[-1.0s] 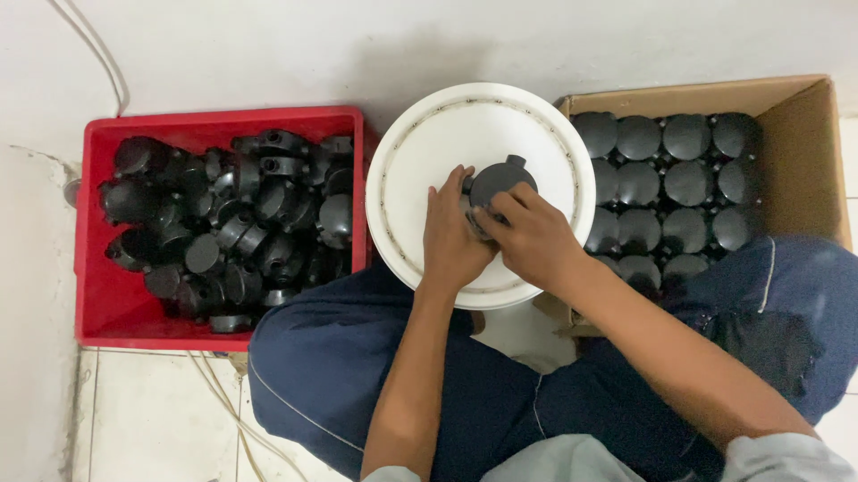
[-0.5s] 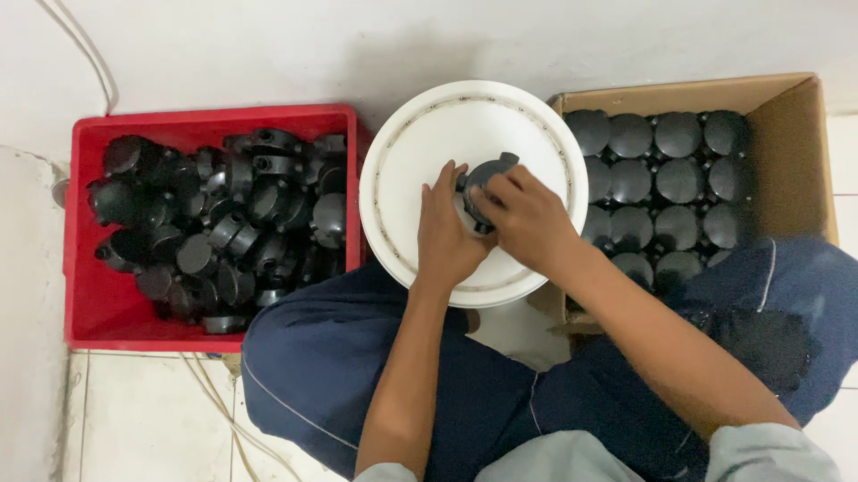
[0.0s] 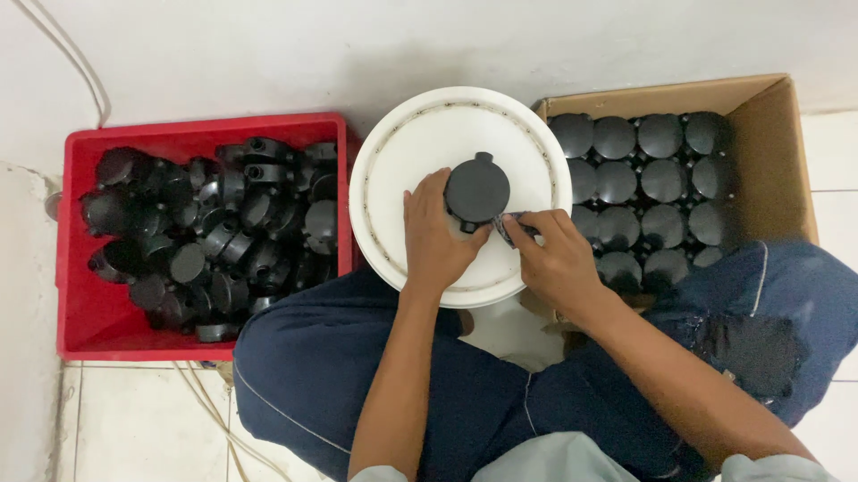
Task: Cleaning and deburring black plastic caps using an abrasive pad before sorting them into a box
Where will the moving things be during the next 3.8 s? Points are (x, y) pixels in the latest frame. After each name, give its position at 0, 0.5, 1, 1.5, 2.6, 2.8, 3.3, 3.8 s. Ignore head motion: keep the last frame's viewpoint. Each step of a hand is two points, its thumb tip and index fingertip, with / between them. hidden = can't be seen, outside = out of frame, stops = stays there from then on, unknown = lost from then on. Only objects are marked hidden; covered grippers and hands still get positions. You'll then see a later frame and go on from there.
black plastic cap: (477, 190) (533, 187) (679, 155) (651, 152) (627, 131) (627, 132) stops
left hand: (487, 228)/(447, 171) (532, 200)/(502, 165) (654, 168)/(630, 169) (651, 168)/(616, 165) (656, 144)/(618, 144) (663, 134)/(632, 94) (480, 183)/(452, 139) (478, 186)/(457, 151)
right hand: (528, 236)/(508, 224) (557, 217)/(573, 165) (697, 175)/(706, 155) (656, 156)/(665, 161) (649, 130)/(667, 126) (634, 110)/(659, 84) (483, 190)/(468, 149) (481, 194)/(469, 159)

